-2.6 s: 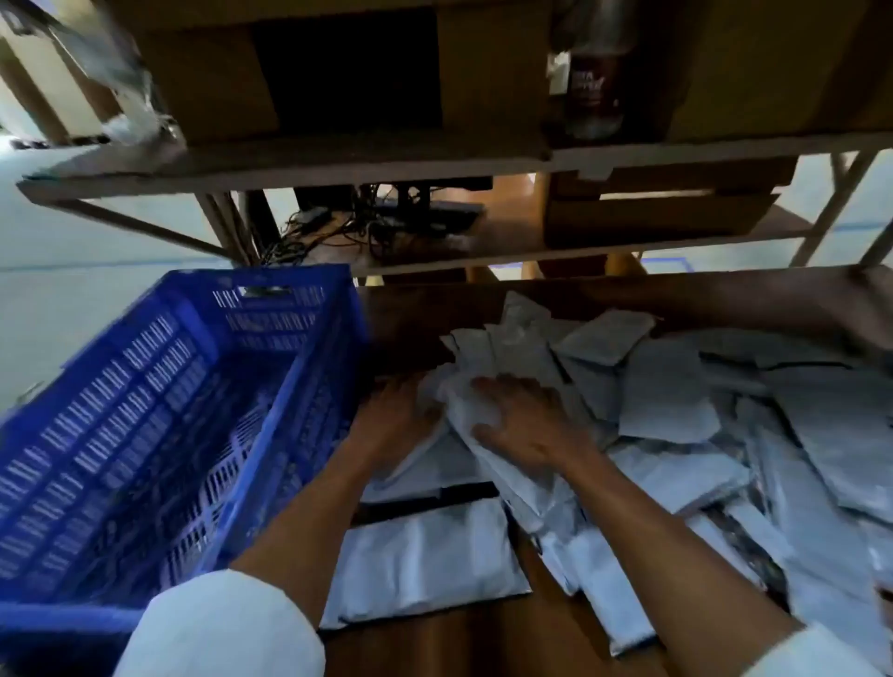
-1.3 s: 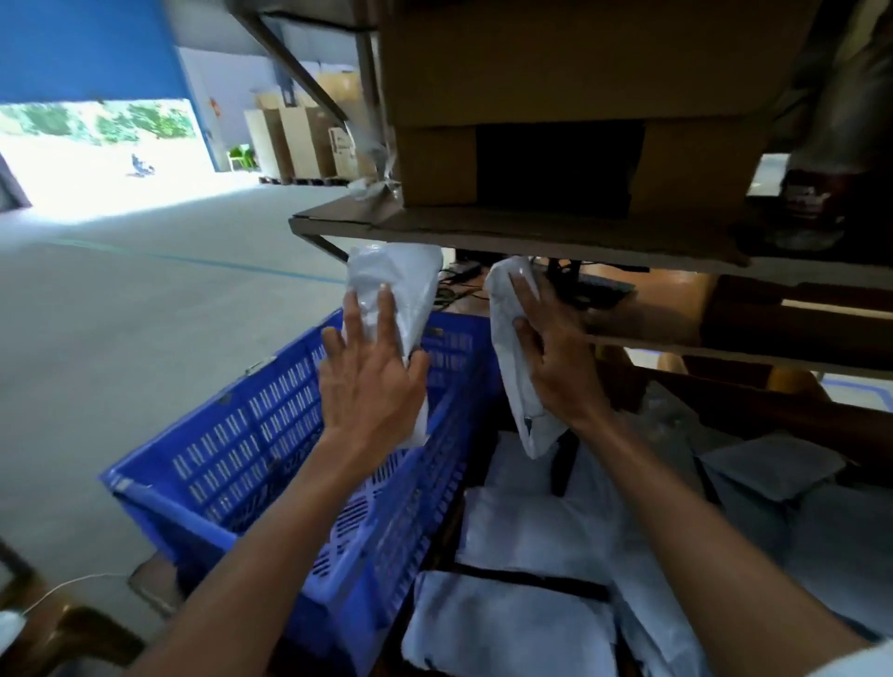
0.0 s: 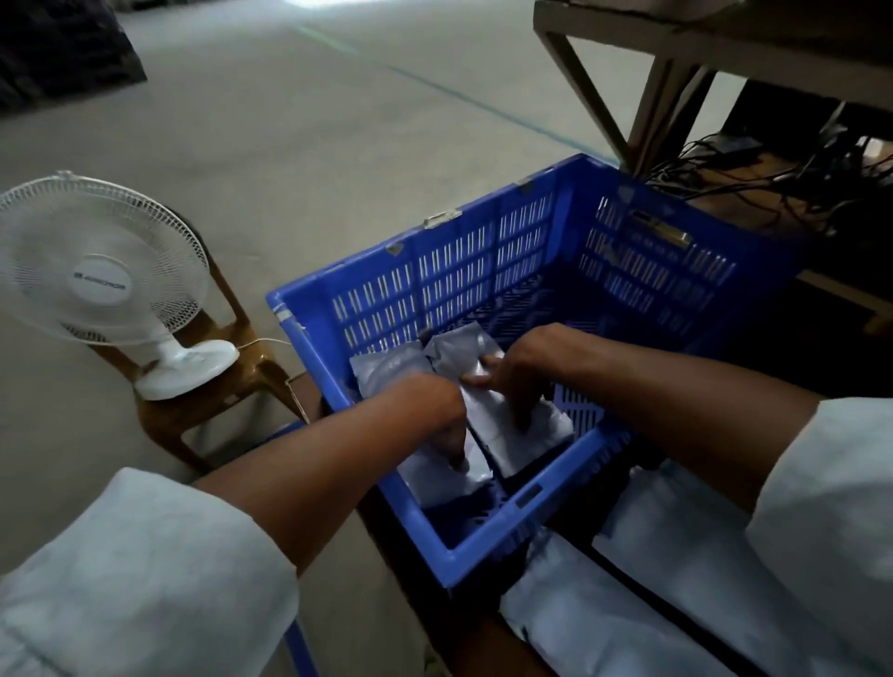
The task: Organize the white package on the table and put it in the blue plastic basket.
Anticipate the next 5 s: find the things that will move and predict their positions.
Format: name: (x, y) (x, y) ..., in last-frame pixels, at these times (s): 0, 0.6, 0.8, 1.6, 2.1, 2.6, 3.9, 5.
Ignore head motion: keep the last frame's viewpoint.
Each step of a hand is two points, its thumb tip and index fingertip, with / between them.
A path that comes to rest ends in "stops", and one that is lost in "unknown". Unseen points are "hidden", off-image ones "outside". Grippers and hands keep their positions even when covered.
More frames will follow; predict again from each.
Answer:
white plastic package: (416, 426) (442, 476) stops
white plastic package: (732, 604) (732, 604) (732, 604) (706, 561) (818, 587) (496, 308) (531, 386) (538, 381)
white plastic package: hidden hidden hidden outside outside (682, 291) (594, 342) (594, 342)
white plastic package: (756, 521) (756, 521) (756, 521) (756, 521) (756, 521) (756, 521) (756, 521) (662, 509)
left hand: (474, 454)/(430, 429) (760, 454)/(761, 382) (779, 610)/(774, 530) (740, 641)/(711, 506) outside (554, 246)/(494, 214) (579, 357)/(547, 335) (702, 552)/(690, 454)
right hand: (517, 426)/(459, 374) (823, 384)/(789, 357) (859, 585)/(834, 558) (810, 659)/outside outside (618, 272)/(626, 194) (616, 274)/(604, 256) (842, 605)/outside

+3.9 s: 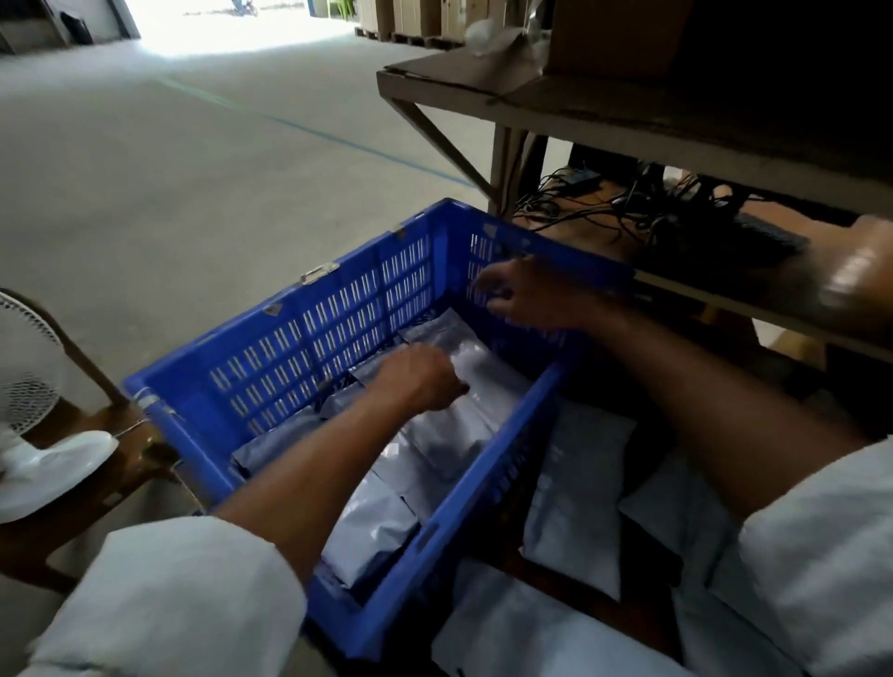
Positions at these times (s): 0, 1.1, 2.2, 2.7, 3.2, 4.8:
white plastic package: (579, 496) (563, 504) (412, 308) (442, 341) (467, 367) (442, 354)
white plastic package: hidden (781, 574) (513, 266) (490, 310) (505, 322) (491, 326)
left hand: (471, 382)/(441, 366) (604, 538)/(581, 450) (451, 292)/(406, 250) unknown
right hand: (488, 302)/(475, 287) (709, 553)/(755, 514) (498, 263)/(478, 232) (494, 332)/(474, 314) (502, 313)/(488, 299) (699, 579)/(716, 514)

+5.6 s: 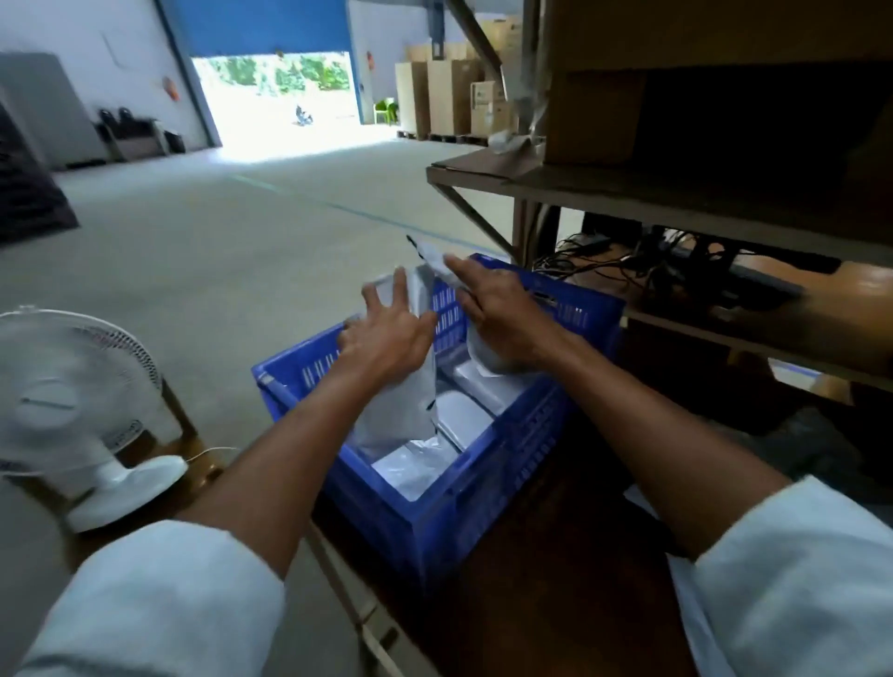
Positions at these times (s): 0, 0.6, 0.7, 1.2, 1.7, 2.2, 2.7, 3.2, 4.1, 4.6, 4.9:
white plastic package: (398, 363) (395, 461) (396, 463) (402, 451) stops
white plastic package: (467, 307) (449, 417) (445, 421) (458, 416) stops
white plastic package: hidden hidden hidden hidden hidden (695, 484) (607, 495) (633, 471) (424, 371) (483, 364) (486, 366)
white plastic package: hidden hidden hidden hidden (755, 510) (751, 503) (724, 532) (709, 502) (480, 348) (511, 343) (516, 343)
left hand: (430, 308)/(397, 265) (417, 434)/(376, 412) (419, 465)/(384, 446) (447, 380)/(423, 344) (726, 513)/(719, 462) (701, 506)/(684, 451) (645, 508)/(618, 449) (659, 493)/(645, 419) (450, 366)/(408, 341) (507, 354)/(452, 342) (516, 373)/(458, 346)
right hand: (458, 291)/(448, 259) (449, 436)/(422, 415) (460, 442)/(424, 421) (453, 360)/(444, 349) (797, 522)/(780, 493) (719, 524)/(737, 483) (677, 522)/(712, 485) (680, 522)/(696, 476) (475, 354)/(455, 334) (523, 369)/(501, 345) (521, 373)/(511, 358)

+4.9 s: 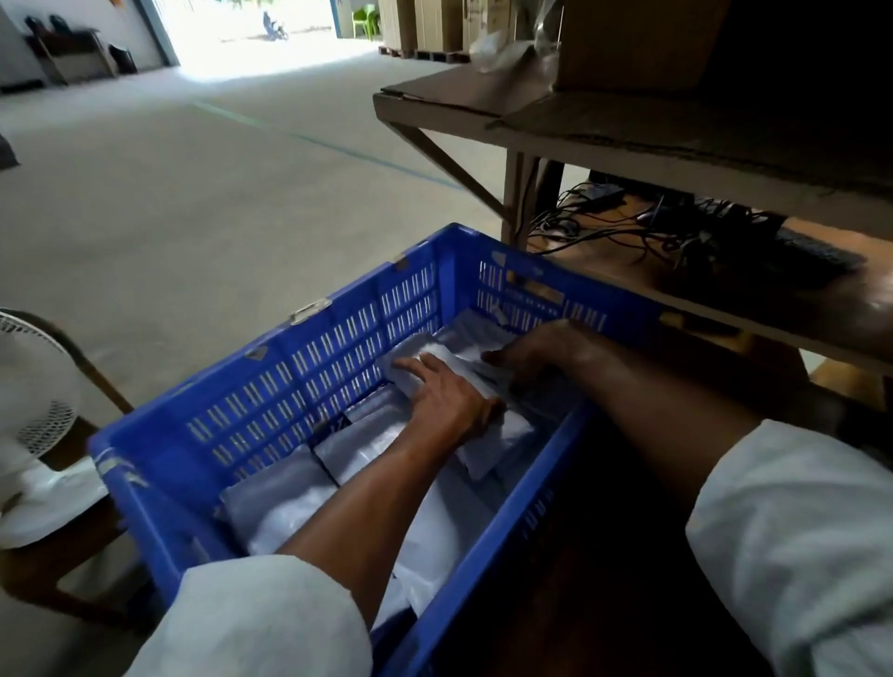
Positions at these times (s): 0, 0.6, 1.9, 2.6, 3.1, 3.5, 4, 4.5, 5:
white plastic package: (460, 398) (470, 443) stops
white plastic package: (502, 356) (513, 390) stops
white plastic package: hidden hidden outside outside (279, 519) (325, 560) (321, 569) stops
white plastic package: hidden hidden outside outside (383, 452) (387, 487) (406, 575) stops
white plastic package: hidden hidden hidden hidden hidden hidden hidden outside (845, 622)
left hand: (502, 399)/(426, 357) (524, 397)/(504, 345) outside/(685, 608) (727, 635)/(690, 477) (330, 423)/(266, 385) (372, 498)/(311, 483) (439, 434)/(413, 382) outside/(782, 613) outside/(822, 619)
right hand: (509, 394)/(496, 366) (703, 370)/(679, 344) outside (734, 643)/(767, 563) (361, 395)/(340, 348) (393, 514)/(365, 465) (494, 395)/(464, 374) outside outside

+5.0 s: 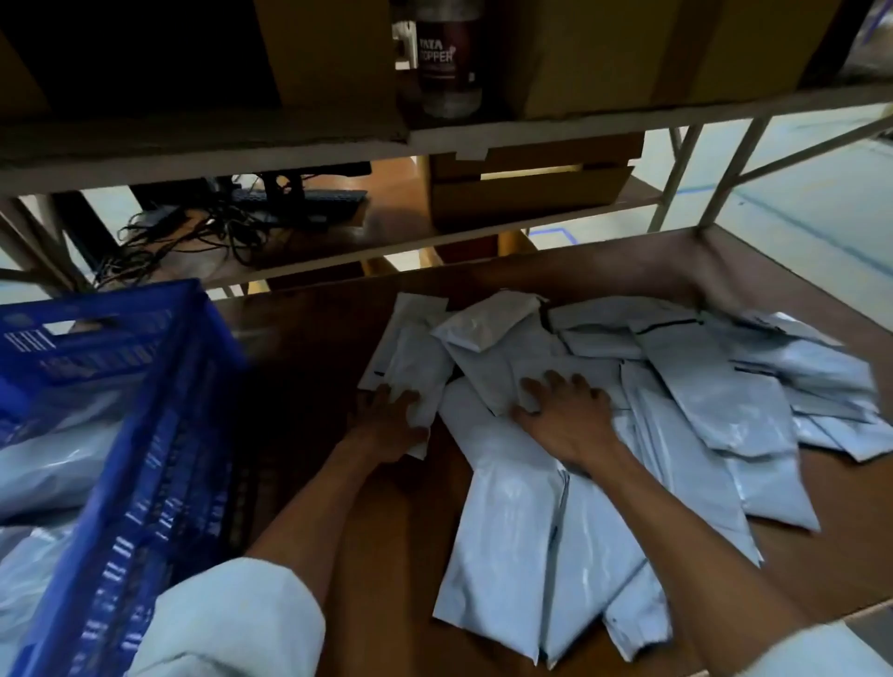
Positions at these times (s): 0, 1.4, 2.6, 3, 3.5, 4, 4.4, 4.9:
white plastic package: (416, 384) (318, 508) outside (16, 508) (11, 521) stops
white plastic package: hidden (403, 449) (1, 392) (96, 400) (88, 398) stops
white plastic package: (398, 335) (398, 335) (398, 335) (398, 335) (398, 335) (398, 335) (389, 332) (312, 419)
white plastic package: hidden hidden hidden hidden hidden (467, 387) (459, 380) (413, 417)
left hand: (429, 433)/(415, 392) (350, 476)/(308, 442) outside (60, 462)/outside (67, 434)/(5, 447) (362, 383)/(348, 359) (399, 379)/(386, 346) (322, 464)/(295, 450)
right hand: (513, 409)/(527, 385) (371, 467)/(375, 412) (1, 402)/outside (103, 426)/(49, 412) (156, 300)/(131, 293) (448, 356)/(440, 336) (433, 390)/(437, 354) (384, 422)/(379, 384)

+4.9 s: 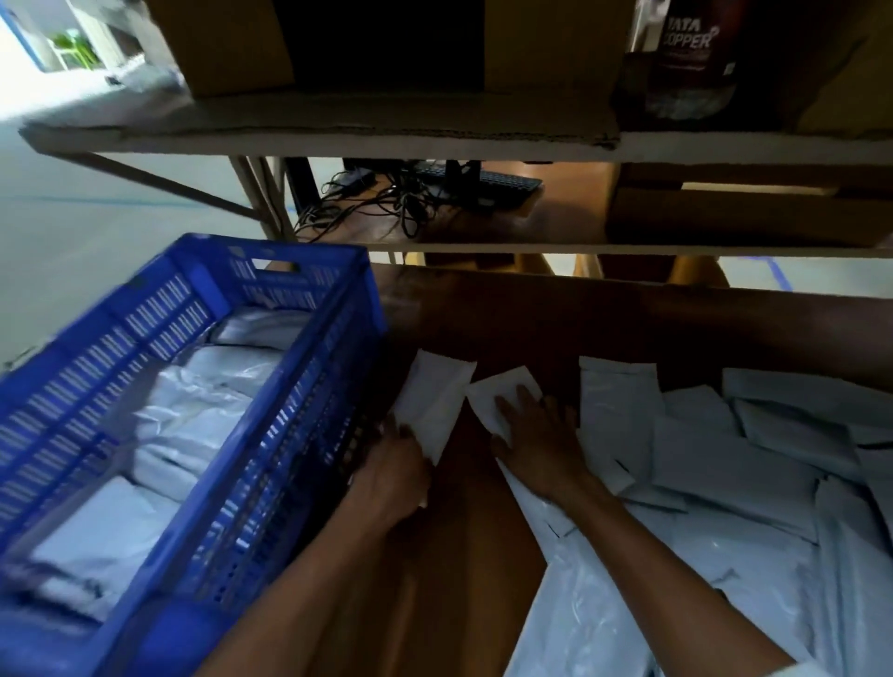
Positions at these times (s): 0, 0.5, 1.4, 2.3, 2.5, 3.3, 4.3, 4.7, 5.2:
white plastic package: (426, 412) (396, 460) (30, 504) (54, 579) stops
white plastic package: (523, 440) (483, 473) (118, 424) (108, 499) stops
white plastic package: (579, 621) (579, 621) (579, 621) (579, 621) (579, 621) (563, 595) (395, 534) (409, 542) (217, 333)
white package with black strip: hidden hidden hidden hidden hidden outside outside (495, 650) (221, 317)
left hand: (423, 451)/(404, 427) (431, 445)/(387, 403) (55, 457)/(35, 446) (125, 443)/(106, 427) (291, 398)/(283, 368) (601, 668)/(560, 551) (407, 574)/(392, 510) (393, 591)/(373, 515) (144, 329)/(104, 281)
right hand: (492, 433)/(499, 391) (442, 462)/(454, 417) (62, 430)/(66, 395) (200, 367)/(182, 360) (360, 365)/(341, 362) (708, 619)/(731, 570) (468, 645)/(522, 570) (442, 638)/(474, 548) (202, 328)/(189, 231)

